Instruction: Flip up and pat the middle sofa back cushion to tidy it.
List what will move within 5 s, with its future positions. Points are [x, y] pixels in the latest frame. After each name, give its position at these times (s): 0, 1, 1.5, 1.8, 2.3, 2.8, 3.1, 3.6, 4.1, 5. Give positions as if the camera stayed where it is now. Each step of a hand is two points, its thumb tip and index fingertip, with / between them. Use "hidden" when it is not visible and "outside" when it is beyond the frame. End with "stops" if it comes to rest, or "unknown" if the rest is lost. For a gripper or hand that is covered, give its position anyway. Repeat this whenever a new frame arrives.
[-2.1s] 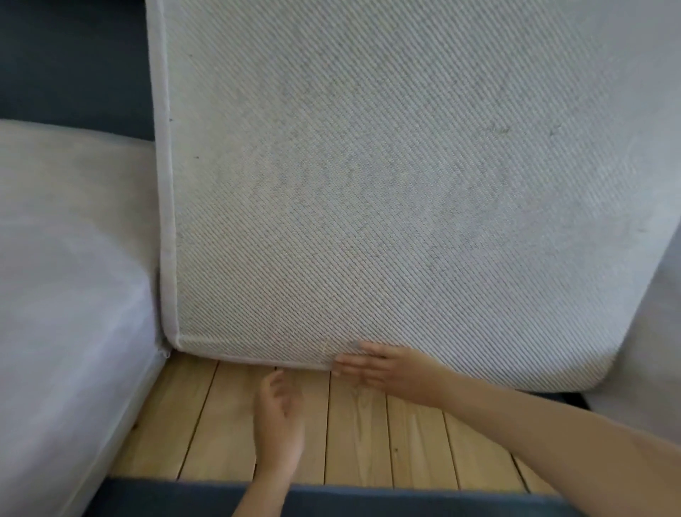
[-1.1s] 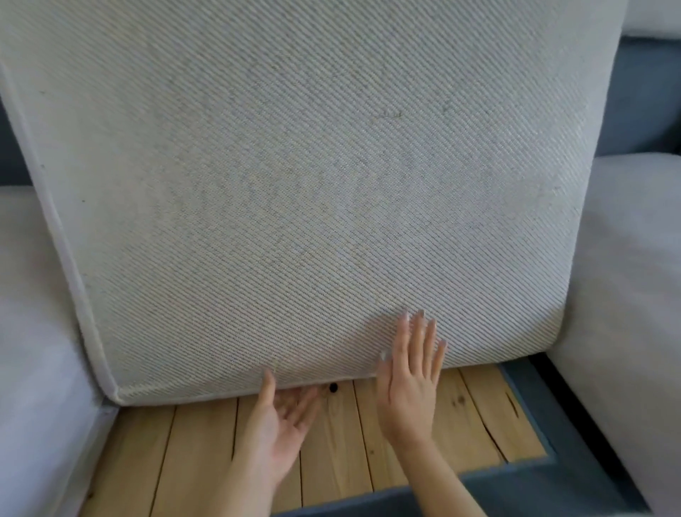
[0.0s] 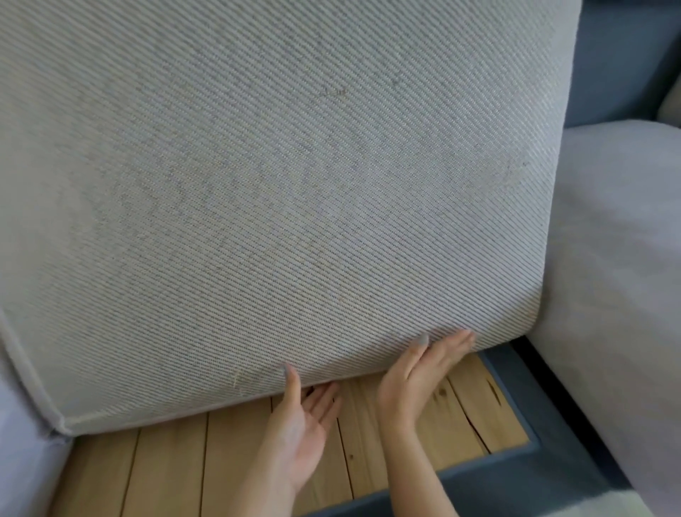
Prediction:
wide light grey seat cushion: [266, 165] [316, 177] [315, 184] [292, 175] [181, 25] [181, 25] outside outside hidden hidden
left hand: [289, 361]/[304, 371] [305, 357]/[319, 363] [308, 358]/[327, 367] [308, 358]/[328, 370] [317, 369]/[315, 353] outside outside outside unknown
right hand: [423, 336]/[467, 330] [506, 294]/[537, 287] [525, 311]/[550, 312] [475, 323]/[473, 342] [437, 304]/[424, 291] outside outside outside unknown

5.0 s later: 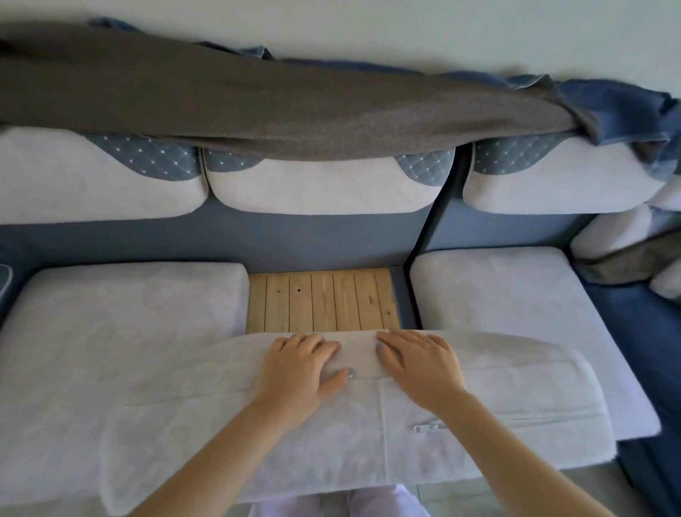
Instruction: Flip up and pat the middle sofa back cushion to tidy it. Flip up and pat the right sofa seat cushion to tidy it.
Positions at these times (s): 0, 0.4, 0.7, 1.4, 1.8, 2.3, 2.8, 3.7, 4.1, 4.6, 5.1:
wide light grey seat cushion: [356, 410] [362, 461] [360, 465] [340, 423] [335, 420] [333, 429] [339, 363] [339, 344] stops
left hand: [349, 369]/[337, 353] [349, 461]/[345, 416] [336, 428]/[325, 408] [327, 402]/[318, 373] [316, 400]/[315, 382] [315, 465]/[313, 439] [317, 418]/[318, 392] [330, 436]/[323, 398] [325, 436]/[327, 385] [331, 422]/[330, 395] [372, 452]/[371, 445]
right hand: [383, 341]/[376, 330] [368, 410]/[366, 392] [367, 414]/[370, 401] [363, 391]/[366, 372] [359, 392]/[359, 374] [357, 454]/[358, 428] [355, 411]/[356, 390] [348, 433]/[356, 400] [353, 440]/[354, 393] [363, 427]/[363, 408] [425, 472]/[419, 471]

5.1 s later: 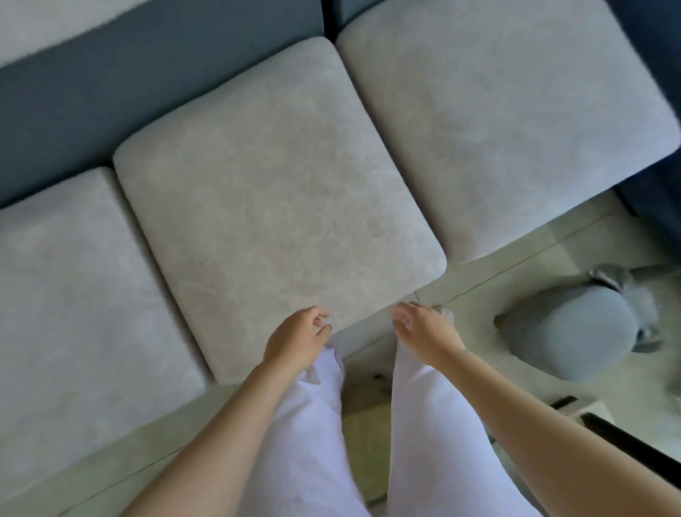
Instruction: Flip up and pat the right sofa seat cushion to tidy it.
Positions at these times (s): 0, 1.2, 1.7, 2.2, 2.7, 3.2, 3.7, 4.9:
light grey seat cushion: [505, 112] [505, 112] [505, 112] [505, 112] [496, 142] [526, 98] [633, 46] outside
left hand: [327, 325]/[328, 315] [550, 215]/[551, 210] [583, 189]/[577, 191] [539, 210]/[557, 223] [514, 228]/[531, 233] [560, 207]/[585, 209] outside outside
right hand: [398, 317]/[393, 316] outside outside/[679, 178] [614, 177]/[608, 195] [600, 185]/[599, 192] [660, 156]/[668, 159] outside outside

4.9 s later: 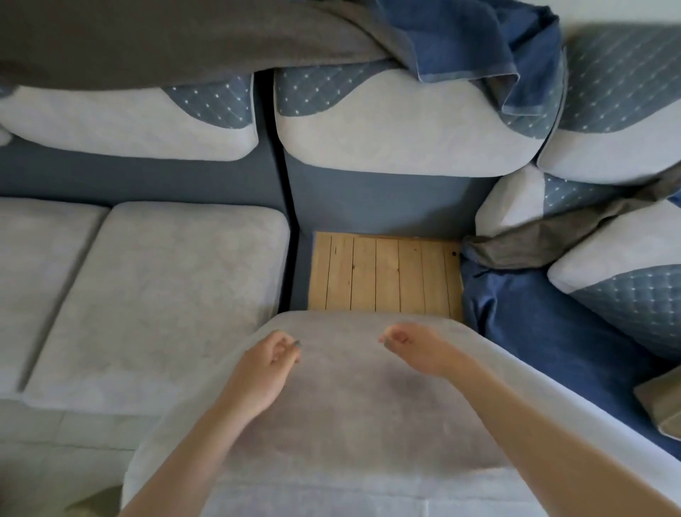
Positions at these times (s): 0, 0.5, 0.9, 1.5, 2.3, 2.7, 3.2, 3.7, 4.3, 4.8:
light grey seat cushion: [372, 421] [357, 361] [341, 353] [332, 373] [351, 371] [362, 368] [366, 375] [370, 371] [373, 371] [378, 366]
left hand: [297, 342]/[300, 356] [298, 319]/[292, 315] [294, 310]/[288, 303] [291, 315]/[282, 311] [330, 308]/[328, 315] [350, 307]/[347, 315] [361, 307]/[363, 313] [361, 307]/[363, 314] [372, 303]/[369, 313] [374, 308]/[369, 311]
right hand: [384, 339]/[382, 345] [331, 324]/[332, 320] [300, 307]/[298, 305] [293, 312]/[292, 314] [337, 311]/[337, 316] [359, 298]/[357, 303] [379, 301]/[381, 308] [377, 308]/[380, 317] [399, 304]/[403, 307] [414, 311]/[419, 317]

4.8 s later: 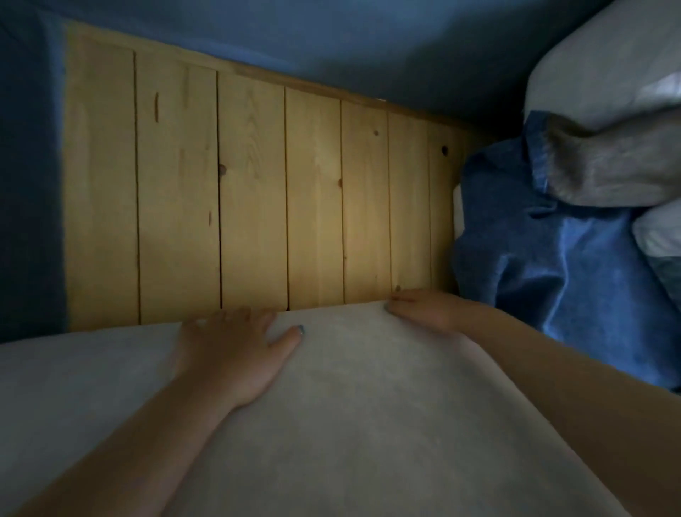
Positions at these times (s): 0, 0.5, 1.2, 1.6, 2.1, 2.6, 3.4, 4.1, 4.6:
light grey seat cushion: [303, 437] [321, 441] [328, 468] [310, 466] [289, 477] [286, 490] outside outside outside
left hand: [300, 324]/[278, 310] [299, 322]/[277, 310] [294, 321]/[278, 314] [276, 315]/[273, 311] [271, 312]/[271, 309] [265, 309]/[266, 308] [156, 334]/[154, 318] outside outside
right hand: [390, 300]/[390, 303] [419, 300]/[423, 302] [422, 347]/[418, 318] [398, 312]/[407, 282] [352, 322]/[362, 293] [313, 349]/[324, 308] [231, 354]/[254, 330] [74, 369]/[116, 291] [29, 378]/[93, 336]

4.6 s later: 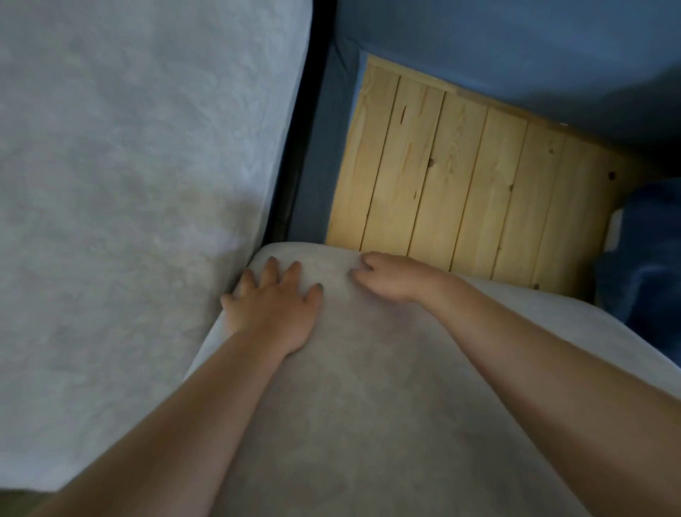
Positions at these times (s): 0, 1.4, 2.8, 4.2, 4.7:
light grey seat cushion: [388, 410] [385, 444] [419, 483] [435, 494] [453, 497]
left hand: [318, 281]/[297, 254] [273, 351]/[225, 313] [315, 315]/[255, 292] [315, 309]/[262, 289] [326, 302]/[266, 285]
right hand: [352, 258]/[362, 249] [245, 272]/[232, 269] [382, 296]/[386, 260] [462, 313]/[464, 279] [480, 341]/[475, 309]

